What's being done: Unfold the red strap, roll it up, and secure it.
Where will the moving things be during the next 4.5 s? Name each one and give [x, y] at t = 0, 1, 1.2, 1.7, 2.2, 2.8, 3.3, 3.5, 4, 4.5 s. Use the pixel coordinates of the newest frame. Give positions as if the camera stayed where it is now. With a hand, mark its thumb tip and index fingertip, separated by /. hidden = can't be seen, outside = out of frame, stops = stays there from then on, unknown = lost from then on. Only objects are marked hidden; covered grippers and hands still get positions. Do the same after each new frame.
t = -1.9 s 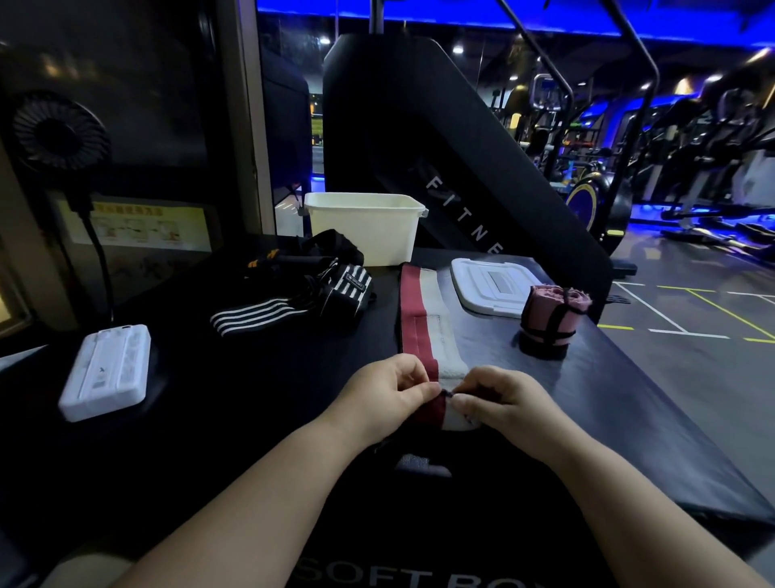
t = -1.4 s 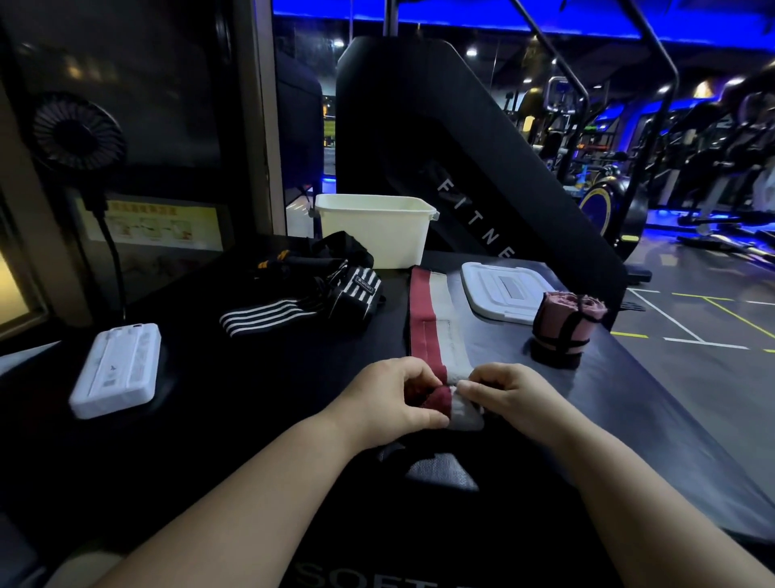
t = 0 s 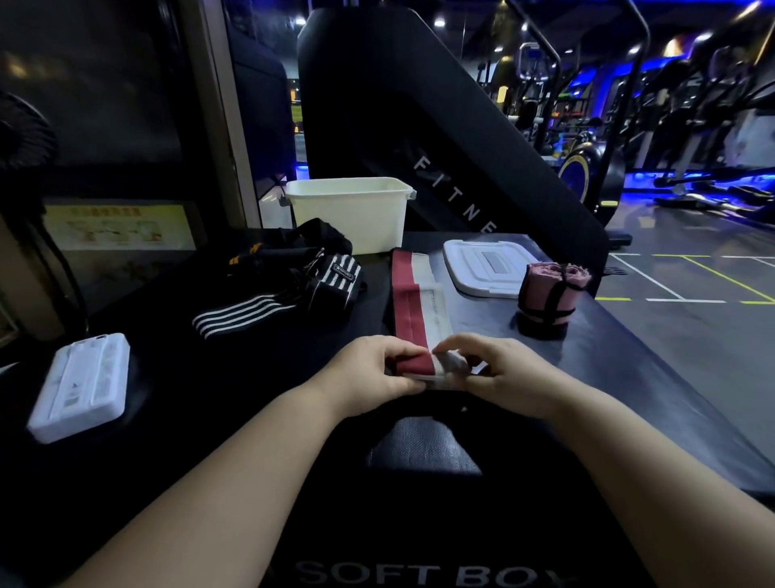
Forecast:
red and white wrist strap: [423, 325] [422, 316] [423, 315] [420, 303] [421, 310] [421, 308] [421, 319] stops
left hand: [420, 388]/[433, 354] [426, 335]/[409, 348] [423, 330]/[409, 321] [420, 318]/[410, 323] [418, 344]/[416, 321] [423, 317]/[415, 317] [419, 317]/[403, 330] [419, 318]/[402, 317] [427, 359]/[424, 312] [422, 362]/[423, 310]
right hand: [445, 380]/[432, 354] [438, 342]/[442, 334] [431, 331]/[437, 332] [428, 324]/[430, 319] [447, 360]/[429, 315] [438, 324]/[434, 314] [440, 324]/[454, 344] [440, 322]/[455, 341] [446, 284]/[452, 303] [428, 304]/[425, 300]

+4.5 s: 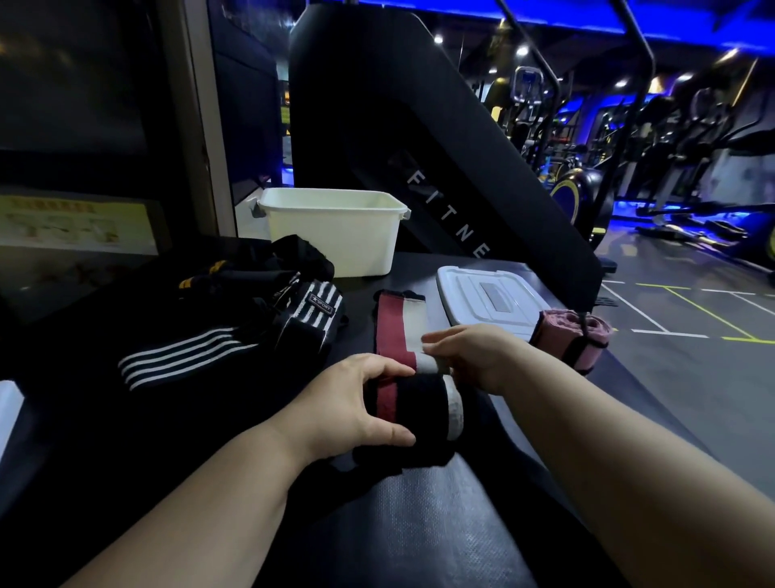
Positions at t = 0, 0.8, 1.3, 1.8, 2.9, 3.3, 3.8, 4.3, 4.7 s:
red and white wrist strap: [412, 382] [412, 388] [410, 390] [409, 388] [411, 350] [416, 346] [417, 350] [415, 348] [417, 357]
left hand: [415, 441]/[417, 368] [415, 427]/[417, 365] [416, 423]/[417, 366] [416, 421]/[417, 367] [412, 352]/[405, 342] [414, 346]/[415, 336] [404, 340]/[408, 339] [416, 328]/[405, 338] [410, 332]/[408, 330]
right hand: [422, 354]/[418, 346] [411, 311]/[409, 309] [413, 325]/[411, 307] [403, 320]/[404, 318] [410, 332]/[403, 346] [433, 320]/[416, 323] [431, 355]/[429, 336] [413, 348]/[421, 338] [420, 337]/[426, 337]

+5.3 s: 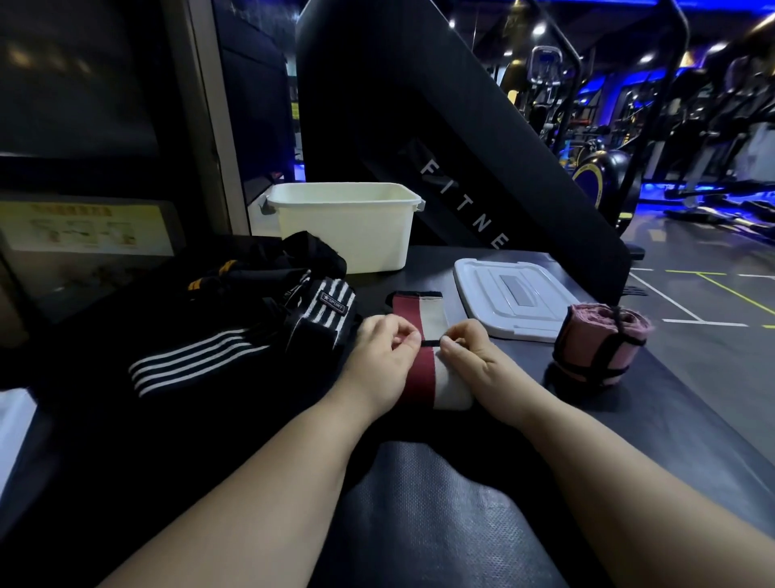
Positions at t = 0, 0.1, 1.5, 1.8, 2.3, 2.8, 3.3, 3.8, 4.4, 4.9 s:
red and white wrist strap: [431, 361] [430, 362] [434, 358] [438, 371] [435, 368] [435, 356] [438, 341] [428, 354] [427, 367] [436, 381]
left hand: [416, 331]/[418, 336] [417, 334]/[425, 337] [423, 323]/[416, 321] [425, 320]/[420, 340] [425, 338]/[427, 330] [432, 372]/[414, 303] [429, 336]/[404, 369] [446, 372]/[415, 314] [451, 404]/[427, 323] [455, 424]/[444, 339]
right hand: [437, 342]/[439, 344] [437, 340]/[441, 346] [439, 360]/[440, 332] [447, 344]/[442, 351] [445, 342]/[448, 341] [448, 338]/[450, 336] [454, 324]/[465, 329] [445, 369]/[448, 337] [453, 384]/[446, 352] [476, 364]/[441, 323]

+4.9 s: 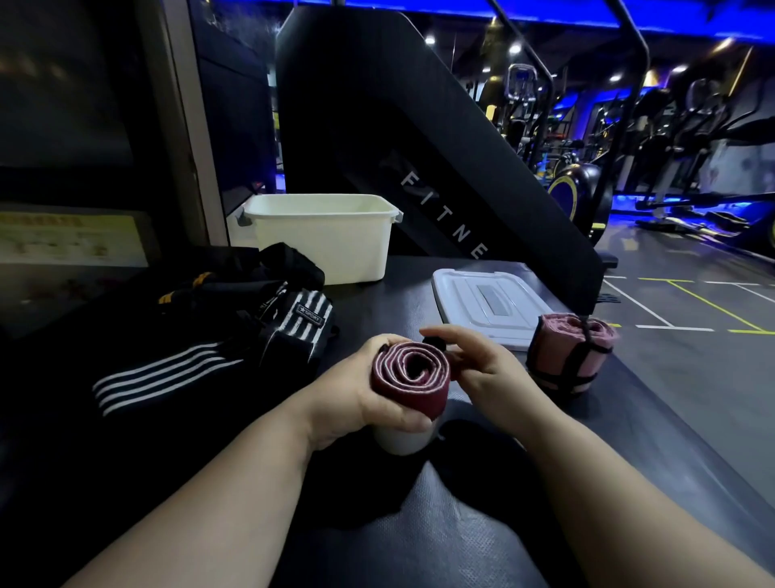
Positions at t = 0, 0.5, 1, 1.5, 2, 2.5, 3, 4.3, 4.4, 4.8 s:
red and white wrist strap: [409, 393] [408, 395] [407, 393] [403, 386] [400, 379] [402, 380] [400, 378] [405, 372] [403, 367] [401, 365]
left hand: [427, 436]/[418, 350] [425, 435]/[418, 352] [427, 431]/[416, 349] [426, 426]/[410, 343] [431, 410]/[400, 337] [433, 413]/[401, 338] [431, 407]/[398, 337] [427, 403]/[396, 341] [429, 392]/[388, 338] [414, 401]/[391, 312]
right hand: [449, 375]/[414, 335] [441, 352]/[457, 355] [457, 338]/[463, 343] [467, 325]/[476, 354] [450, 338]/[453, 360] [454, 347]/[473, 365] [449, 353]/[459, 358] [437, 339]/[437, 347] [434, 341]/[434, 350] [424, 358]/[437, 351]

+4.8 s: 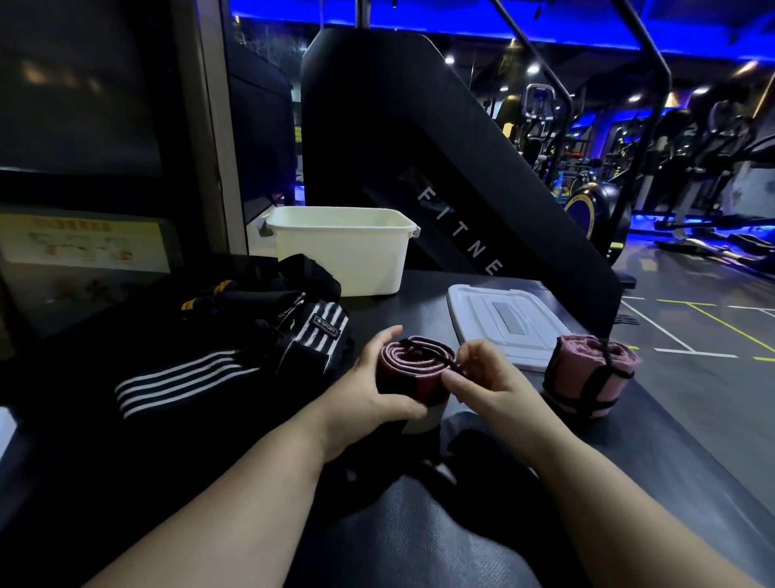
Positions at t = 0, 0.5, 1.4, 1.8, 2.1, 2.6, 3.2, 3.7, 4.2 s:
red and white wrist strap: [417, 381] [415, 373] [426, 382] [435, 393] [438, 396] stops
left hand: [430, 419]/[408, 327] [431, 395]/[401, 338] [447, 413]/[419, 346] [451, 431]/[436, 362] [441, 432]/[443, 375] [438, 429]/[413, 387] [432, 392]/[417, 380] [416, 386]/[410, 375] [403, 371]/[402, 353]
right hand: [441, 375]/[454, 368] [436, 381]/[439, 382] [464, 361]/[460, 382] [463, 393]/[448, 350] [452, 405]/[435, 350] [446, 404]/[448, 371] [443, 395]/[452, 367] [432, 413]/[436, 346] [429, 419]/[433, 360]

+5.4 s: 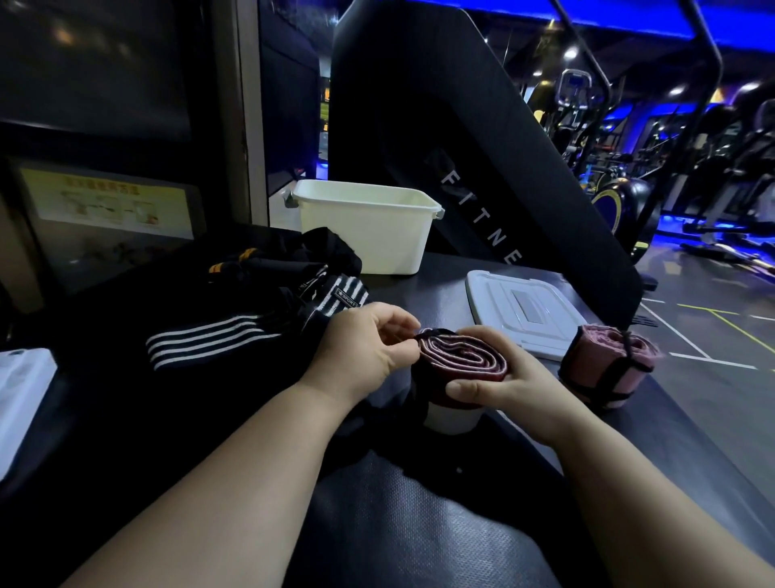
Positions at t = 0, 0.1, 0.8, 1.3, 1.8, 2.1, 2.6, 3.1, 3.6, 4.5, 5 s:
red and white wrist strap: [458, 377] [459, 378] [455, 384] [456, 384] [457, 385] [456, 389] [449, 383] [454, 377] [451, 374] [451, 352] [458, 354]
left hand: [414, 347]/[421, 332] [414, 346]/[424, 334] [410, 354]/[418, 348] [409, 355]/[416, 351] [413, 352]/[417, 351] [410, 354]/[420, 352] [411, 351]/[424, 343] [436, 398]/[445, 331] [447, 374]/[445, 328] [449, 356]/[428, 330] [439, 333]/[444, 320]
right hand: [451, 396]/[449, 344] [453, 397]/[449, 344] [454, 417]/[445, 348] [456, 424]/[443, 351] [465, 418]/[444, 349] [459, 422]/[441, 349] [461, 418]/[442, 340] [459, 425]/[456, 349] [444, 413]/[458, 350] [442, 401]/[464, 335] [475, 384]/[477, 312]

